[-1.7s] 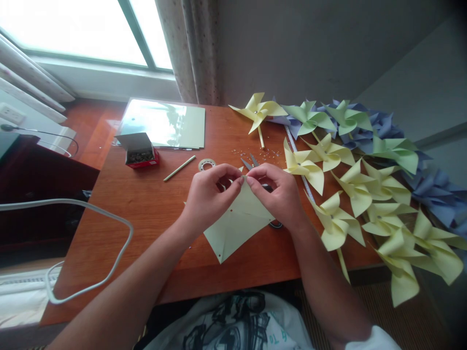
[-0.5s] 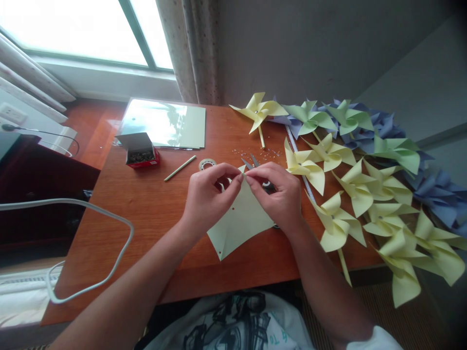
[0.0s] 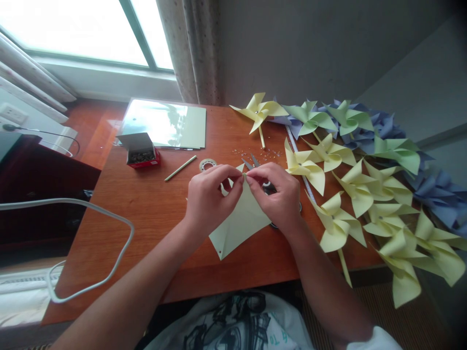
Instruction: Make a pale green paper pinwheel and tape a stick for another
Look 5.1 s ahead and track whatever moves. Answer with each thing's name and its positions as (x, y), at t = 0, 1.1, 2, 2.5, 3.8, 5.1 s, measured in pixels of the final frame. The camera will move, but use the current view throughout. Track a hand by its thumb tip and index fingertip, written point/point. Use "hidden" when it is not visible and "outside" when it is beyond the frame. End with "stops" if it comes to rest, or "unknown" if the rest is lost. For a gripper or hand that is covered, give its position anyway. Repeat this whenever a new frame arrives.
right hand: (251, 177)/(246, 180) (251, 179)/(241, 177) (252, 180)/(240, 176) (246, 184)/(236, 173) (251, 179)/(253, 181) (278, 201)/(281, 185)

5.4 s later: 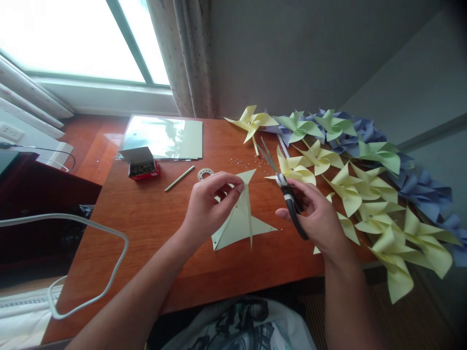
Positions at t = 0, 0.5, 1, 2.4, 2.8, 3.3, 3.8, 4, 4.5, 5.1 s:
pale green paper square with diagonal cuts: (237, 209) (241, 211) (241, 213) (241, 213) (237, 212) (232, 220) stops
black and white scissors: (282, 181) (266, 195) (266, 198) (269, 185) (269, 181) (263, 186) stops
right hand: (277, 207)/(282, 182) (270, 220)/(274, 185) (272, 221)/(275, 188) (269, 211)/(273, 189) (266, 198)/(265, 188) (263, 203)/(272, 188) (264, 202)/(273, 191) (265, 203)/(271, 193) (267, 206)/(271, 192) (253, 197)/(250, 198)

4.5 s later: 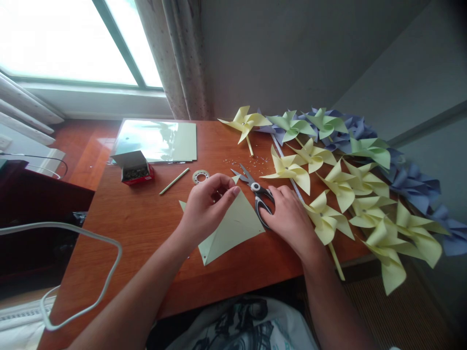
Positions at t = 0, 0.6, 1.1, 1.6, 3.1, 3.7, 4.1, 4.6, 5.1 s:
pale green paper square with diagonal cuts: (225, 221) (227, 220) (225, 220) (228, 214) (237, 196) (231, 198) (222, 202) (223, 217) (224, 217)
left hand: (242, 190)/(234, 194) (245, 193)/(239, 194) (243, 192)/(240, 197) (235, 185)/(235, 188) (218, 176)/(211, 167) (220, 174)/(214, 178) (222, 176)/(219, 180) (237, 190)/(235, 193) (240, 190)/(238, 195)
right hand: (262, 205)/(266, 191) (247, 197)/(244, 198) (245, 200)/(245, 203) (256, 188)/(257, 190) (270, 185)/(272, 186) (268, 186)/(269, 187) (278, 178)/(277, 177) (239, 182)/(238, 180) (242, 188)/(239, 189)

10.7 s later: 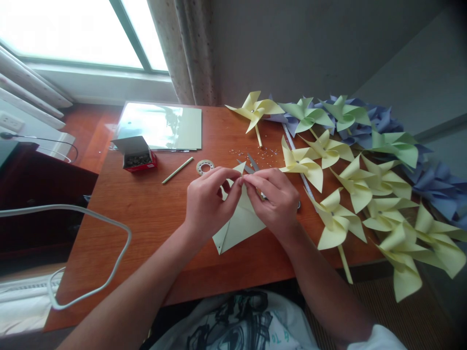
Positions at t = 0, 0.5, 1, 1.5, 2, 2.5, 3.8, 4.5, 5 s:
black and white scissors: (258, 175) (258, 175) (258, 175) (258, 175) (263, 181) (261, 177) (254, 186) stops
right hand: (248, 183)/(238, 180) (250, 180)/(244, 182) (249, 181)/(249, 181) (250, 182)/(249, 182) (276, 185)/(276, 175) (272, 203)/(277, 180) (256, 209)/(260, 178) stops

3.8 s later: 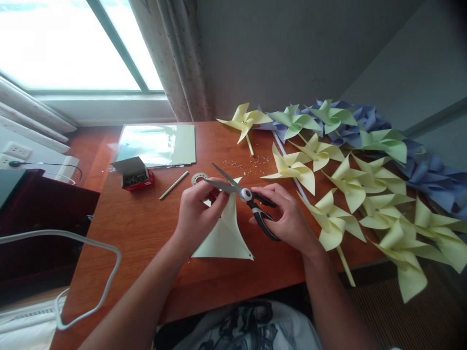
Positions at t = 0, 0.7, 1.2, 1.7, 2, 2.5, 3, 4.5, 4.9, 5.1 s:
black and white scissors: (246, 195) (246, 195) (247, 195) (258, 184) (264, 179) (251, 175) (249, 179) stops
left hand: (228, 191)/(232, 191) (226, 193)/(233, 192) (226, 194)/(234, 192) (231, 191)/(233, 195) (233, 191)/(232, 193) (233, 192)/(228, 195) (236, 195)/(229, 201) (236, 194)/(233, 197) (237, 195)/(236, 199) (229, 189)/(228, 193)
right hand: (250, 218)/(250, 188) (250, 217)/(251, 188) (251, 217)/(251, 189) (257, 210)/(257, 188) (266, 202)/(260, 187) (259, 202)/(262, 184) (257, 199)/(261, 185) (237, 194)/(235, 191) (240, 194)/(241, 196) (245, 189)/(246, 192)

